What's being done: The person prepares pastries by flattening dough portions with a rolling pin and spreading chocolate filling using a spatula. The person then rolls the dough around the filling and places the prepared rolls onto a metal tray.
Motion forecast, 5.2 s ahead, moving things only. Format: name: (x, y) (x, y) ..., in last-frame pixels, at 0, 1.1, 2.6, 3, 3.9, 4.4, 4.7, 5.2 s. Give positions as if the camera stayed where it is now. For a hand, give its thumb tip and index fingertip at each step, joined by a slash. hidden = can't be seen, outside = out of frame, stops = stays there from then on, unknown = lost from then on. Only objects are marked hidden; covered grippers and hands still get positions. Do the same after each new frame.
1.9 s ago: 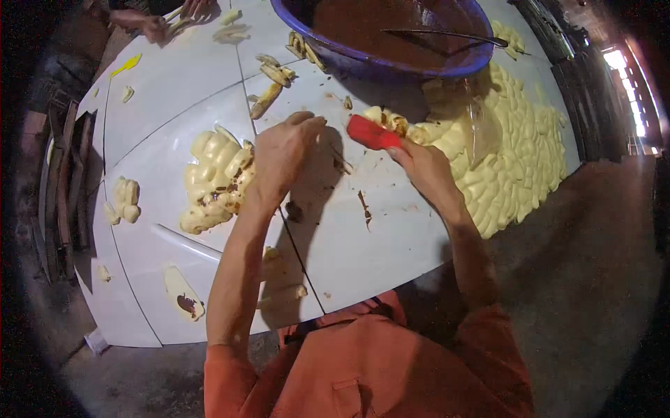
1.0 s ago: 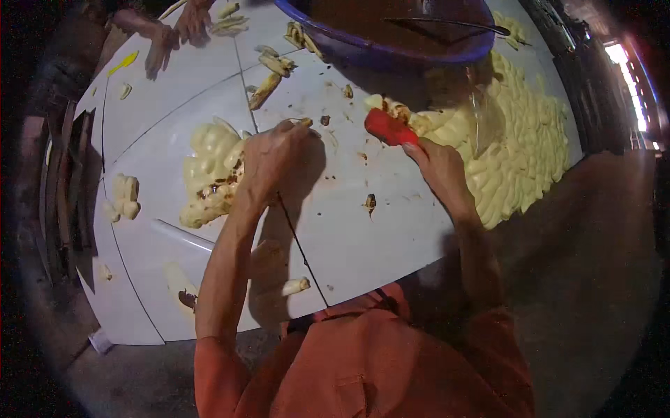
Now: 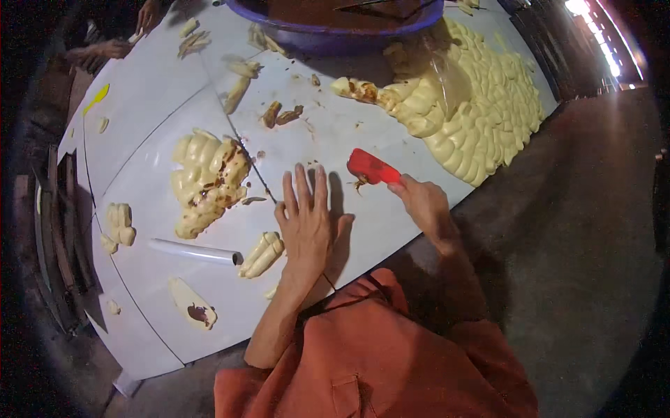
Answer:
red spatula: (376, 169) (378, 31) (335, 121) (321, 117) (325, 104) (332, 159) (304, 131) (413, 143)
thin chocolate-stained banana slice: (290, 115) (290, 115) (286, 121) (285, 115) (281, 101) stops
left hand: (346, 215)/(321, 164) (257, 162)/(198, 114) (225, 290)/(196, 270) (242, 291)/(211, 272) (258, 296)/(227, 276) (262, 291)/(232, 268) (257, 284)/(228, 261) (302, 261)/(279, 226)
right hand: (395, 183)/(408, 186) (419, 58)/(409, 37) (356, 133)/(369, 131) (341, 123)/(354, 120) (346, 116)/(358, 114) (354, 160)/(365, 152) (324, 135)/(341, 132) (418, 163)/(426, 164)

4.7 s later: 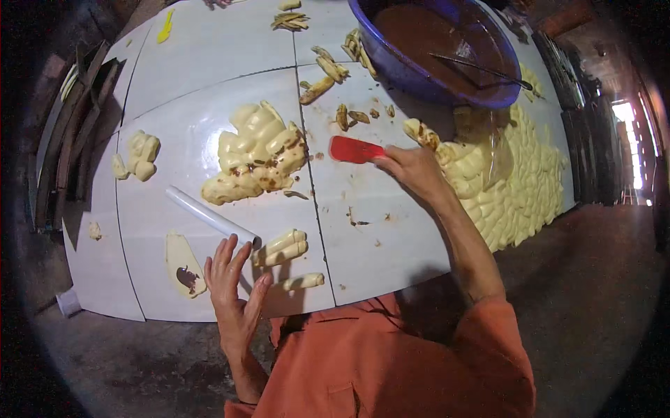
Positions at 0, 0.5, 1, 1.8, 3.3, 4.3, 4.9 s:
red spatula: (360, 152) (445, 199) (365, 236) (457, 114) hidden hidden (416, 173)
thin chocolate-stained banana slice: (359, 116) (359, 116) (359, 116) (359, 116) (358, 117) (367, 121) (335, 151)
left hand: (268, 275)/(248, 242) (317, 269)/(310, 229) (350, 268)/(347, 227) (254, 272)/(242, 240) (190, 301)/(184, 292) (176, 298)/(173, 288) (173, 284)/(169, 274)
right hand: (378, 163)/(391, 166) (443, 218)/(448, 221) (369, 255)/(380, 262) (484, 147)/(482, 127) (364, 118)/(370, 113) (372, 128)/(383, 115) (360, 146)/(360, 149)

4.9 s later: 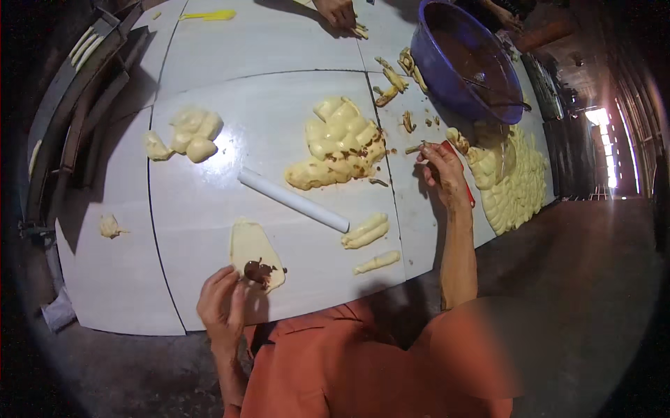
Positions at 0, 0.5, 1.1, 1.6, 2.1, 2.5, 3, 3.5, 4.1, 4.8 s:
flattened dough with chocolate filling: (256, 256) (256, 256) (256, 256) (256, 256) (256, 256) (256, 256) (255, 253) (252, 252) (252, 247) (253, 243)
thin chocolate-stained banana slice: (415, 148) (414, 150) (401, 172) (266, 277) (258, 275) (258, 275) hidden hidden hidden hidden
left hand: (238, 282)/(235, 270) (278, 277)/(275, 265) (272, 276)/(269, 265) (242, 280)/(235, 269) (264, 283)/(262, 271) (262, 299)/(258, 289) (253, 281)/(246, 274) (249, 281)/(244, 267) (252, 276)/(247, 265) (249, 268)/(247, 252)
right hand: (427, 146)/(423, 149) (419, 149)/(422, 143) (410, 167)/(409, 166) (284, 271)/(284, 265) (354, 214)/(355, 201) (347, 235)/(351, 220) (289, 268)/(287, 260) (287, 265)/(276, 255) (281, 264)/(278, 250) (283, 259)/(271, 244)

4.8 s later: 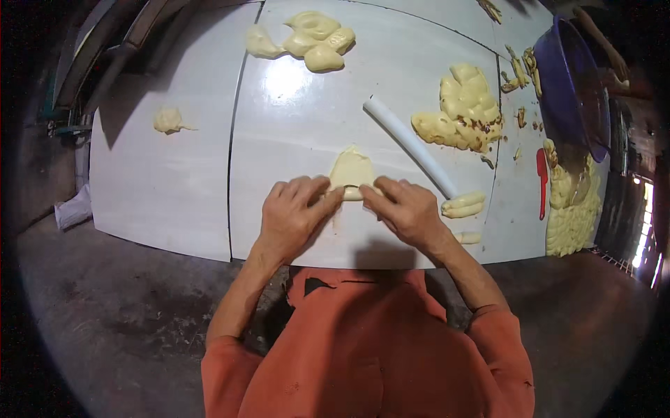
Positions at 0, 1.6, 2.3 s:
flattened dough with chocolate filling: (352, 178) (350, 159) (348, 150)
left hand: (332, 204)/(341, 185) (333, 174)/(335, 154) (335, 155)/(335, 140)
right hand: (371, 204)/(367, 184) (373, 173)/(370, 150) (371, 162)/(366, 146)

